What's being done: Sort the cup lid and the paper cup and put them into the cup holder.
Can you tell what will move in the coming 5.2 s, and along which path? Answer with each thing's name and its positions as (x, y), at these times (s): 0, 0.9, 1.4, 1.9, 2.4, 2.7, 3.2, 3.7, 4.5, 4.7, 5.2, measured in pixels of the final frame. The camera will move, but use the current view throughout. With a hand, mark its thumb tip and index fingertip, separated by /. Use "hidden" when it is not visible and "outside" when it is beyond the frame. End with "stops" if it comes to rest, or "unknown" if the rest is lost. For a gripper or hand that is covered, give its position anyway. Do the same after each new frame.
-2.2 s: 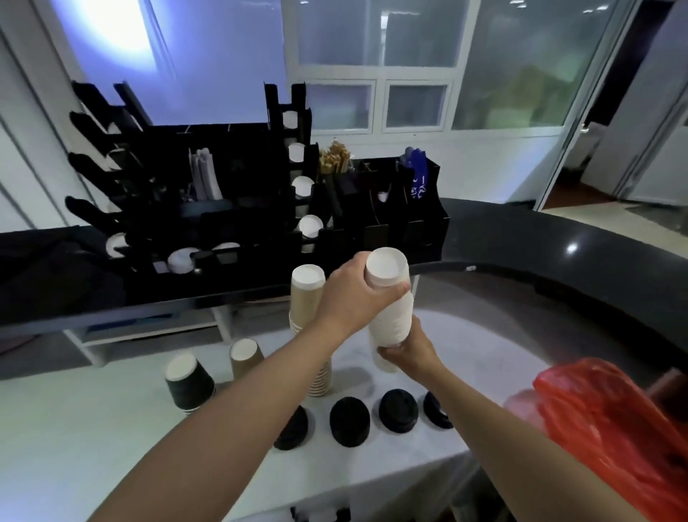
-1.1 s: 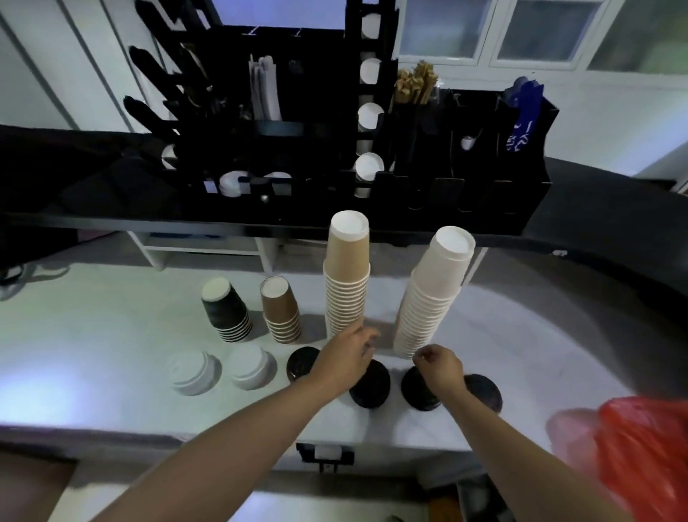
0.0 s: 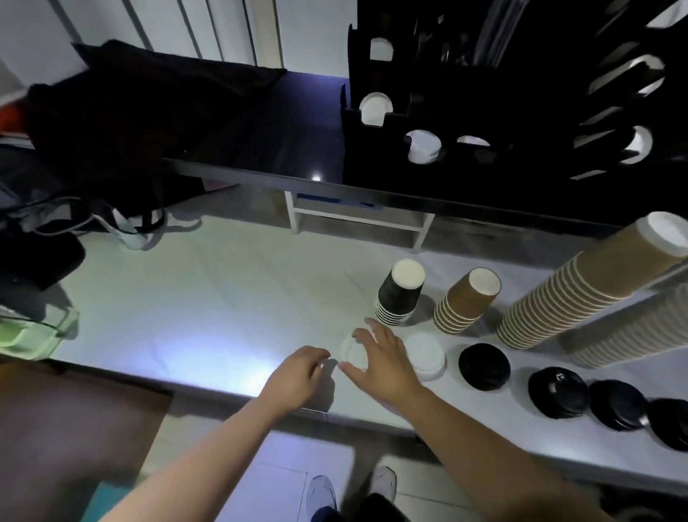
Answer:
stack of white cup lids: (358, 351) (382, 288) (472, 147) (439, 104) (424, 128) stops
stack of white cup lids: (425, 355) (425, 355) (425, 355) (425, 355) (425, 355) (425, 355) (425, 355) (420, 353) (433, 313) (457, 253) (522, 139)
left hand: (317, 363)/(327, 354) (327, 297)/(343, 288) (386, 164)/(400, 151) (383, 155)/(405, 108) (383, 148)/(406, 106) (393, 163)/(409, 126) (398, 260)/(408, 247) (365, 357)/(375, 341) (364, 323)/(382, 308) (380, 275)/(397, 260) (422, 178)/(440, 158)
right hand: (343, 361)/(354, 337) (367, 316)/(378, 277) (448, 181)/(471, 133) (425, 136)/(439, 93) (422, 151)/(428, 116) (453, 135)/(446, 132) (465, 236)/(459, 237) (412, 372)/(424, 337) (417, 341)/(437, 302) (433, 285)/(462, 242) (495, 165)/(534, 121)

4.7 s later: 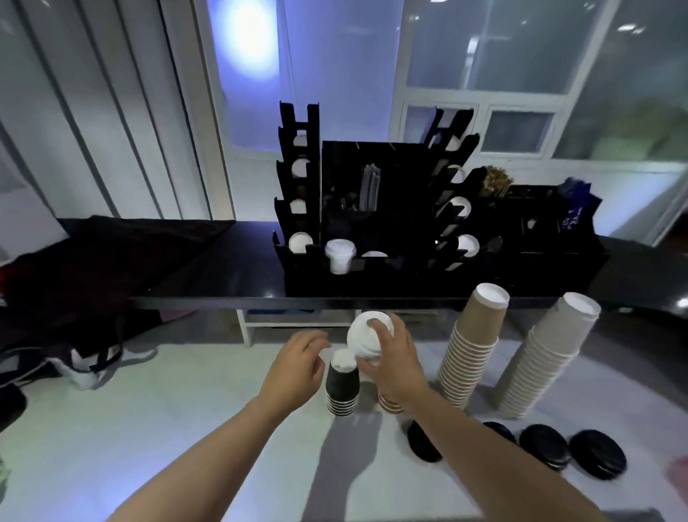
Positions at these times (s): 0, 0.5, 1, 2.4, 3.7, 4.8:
stack of white cup lids: (370, 334) (394, 251) (376, 232) (378, 250) stops
stack of black cup lids: (424, 441) (424, 441) (424, 441) (424, 441) (431, 431) (411, 251)
left hand: (314, 361)/(326, 346) (333, 285)/(343, 270) (318, 267)/(321, 238) (351, 314)/(359, 302) (391, 451)/(399, 448) (366, 269)/(372, 259)
right hand: (357, 361)/(370, 324) (380, 270)/(396, 241) (366, 248)/(376, 223) (391, 286)/(389, 283) (424, 457)/(431, 422) (398, 264)/(412, 242)

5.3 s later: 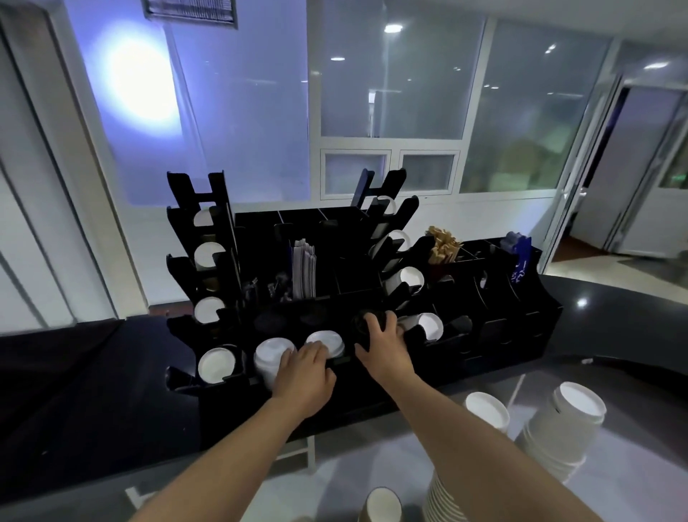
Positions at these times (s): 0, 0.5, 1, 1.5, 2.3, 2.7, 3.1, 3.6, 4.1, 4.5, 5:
stack of black cup lids: (369, 329) (369, 335) (369, 340) stops
stack of black cup lids: outside outside outside outside outside outside outside (609, 389) (543, 310) (484, 300) (461, 320)
left hand: (328, 367)/(325, 345) (325, 371)/(324, 345) (342, 381)/(348, 367) (433, 514)/(438, 505) outside outside outside (543, 448)/(534, 442) (488, 345)/(490, 333) (466, 341)/(474, 325) (464, 338)/(471, 325)
right hand: (359, 345)/(369, 318) (355, 347)/(364, 332) (374, 358)/(368, 358) outside outside outside outside (575, 420)/(586, 347) (526, 337)/(524, 284) (483, 326)/(471, 285) (464, 341)/(449, 307)

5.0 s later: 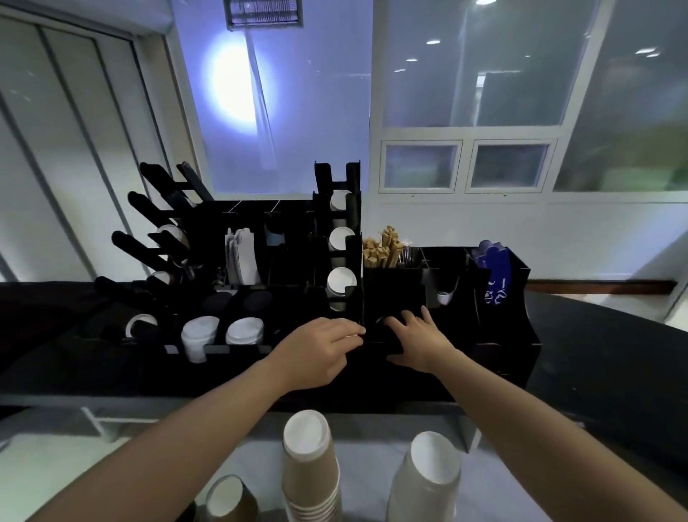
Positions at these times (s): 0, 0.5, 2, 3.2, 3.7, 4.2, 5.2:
stack of black cup lids: (393, 334) hidden (396, 362) stops
stack of black cup lids: hidden hidden outside (538, 487) (485, 336) (456, 336) (457, 360)
left hand: (341, 351)/(358, 339) (344, 352)/(357, 343) outside (405, 513)/(423, 506) (422, 366)/(436, 350) (421, 372)/(429, 343) (472, 410)/(489, 402)
right hand: (388, 358)/(386, 318) (389, 358)/(379, 332) outside (521, 520)/(540, 459) (471, 359)/(476, 316) (453, 358)/(446, 321) (532, 421)/(522, 401)

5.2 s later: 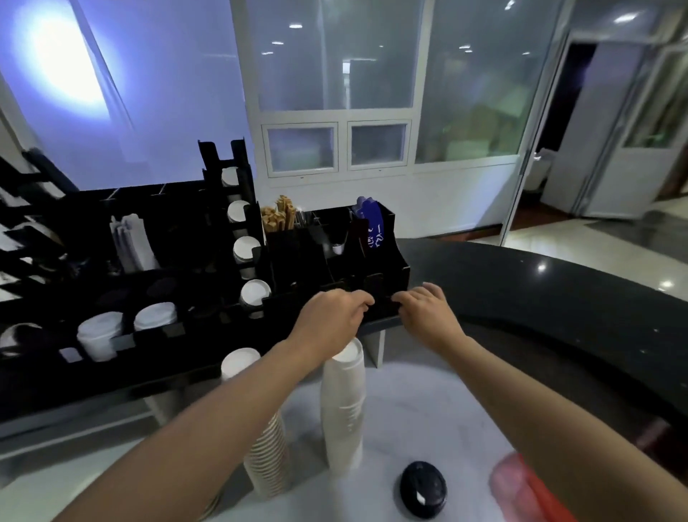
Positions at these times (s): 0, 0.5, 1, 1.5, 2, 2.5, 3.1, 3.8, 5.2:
tall stack of white paper cups: (343, 407) (343, 407) (343, 407) (343, 407) (343, 407) (343, 407) (343, 407) (343, 407) (357, 394)
stack of black cup lids: (423, 489) (423, 489) (420, 488) (424, 425) (409, 317) (406, 255) (385, 269) hidden (388, 281)
left hand: (361, 302)/(371, 296) (391, 480)/(402, 466) outside/(385, 509) (394, 455)/(402, 443) (370, 294)/(379, 284) (363, 285)/(371, 263) (355, 295)/(365, 270) (362, 278)/(366, 270) (386, 398)/(345, 362)
right hand: (404, 310)/(397, 301) (415, 455)/(413, 430) (415, 516)/(414, 471) (415, 451)/(420, 407) (398, 338)/(409, 300) (398, 276)/(401, 245) (385, 287)/(379, 261) (397, 273)/(385, 265) (364, 350)/(371, 329)

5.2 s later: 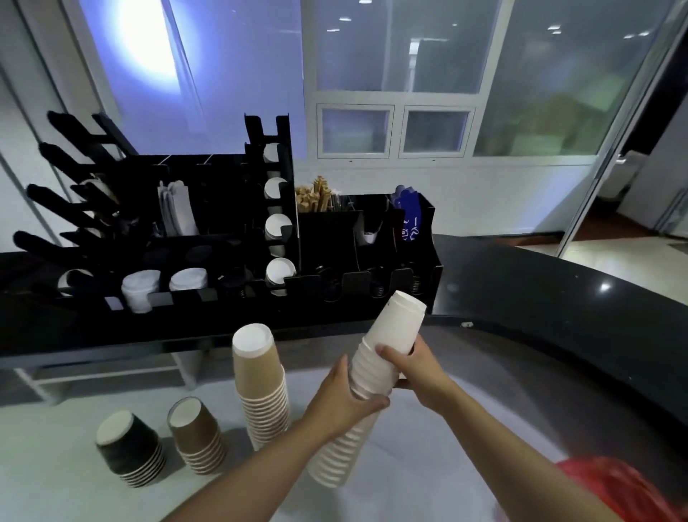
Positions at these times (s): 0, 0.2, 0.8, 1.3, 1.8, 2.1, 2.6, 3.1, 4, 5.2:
tall stack of white paper cups: (363, 390) (383, 387) (383, 387) (360, 378) stops
short stack of white paper cups: hidden hidden hidden (411, 271) (387, 265) (375, 221) (326, 125) (274, 96) (253, 128) (273, 136)
left hand: (391, 401)/(357, 355) (416, 384)/(392, 356) (413, 376)/(390, 361) (379, 385)/(356, 349) (381, 366)/(363, 336) (352, 287)/(350, 277) (258, 186)/(270, 181) (245, 167)/(247, 141) (243, 168)/(249, 140) (337, 299)/(325, 313)
right hand: (375, 347)/(388, 327) (400, 324)/(398, 323) (393, 320)/(404, 318) (403, 281)/(422, 270) (380, 271)/(397, 261) (366, 220)/(378, 217) (317, 125)/(334, 127) (272, 104)/(298, 101) (266, 145)/(266, 145) (346, 329)/(343, 302)

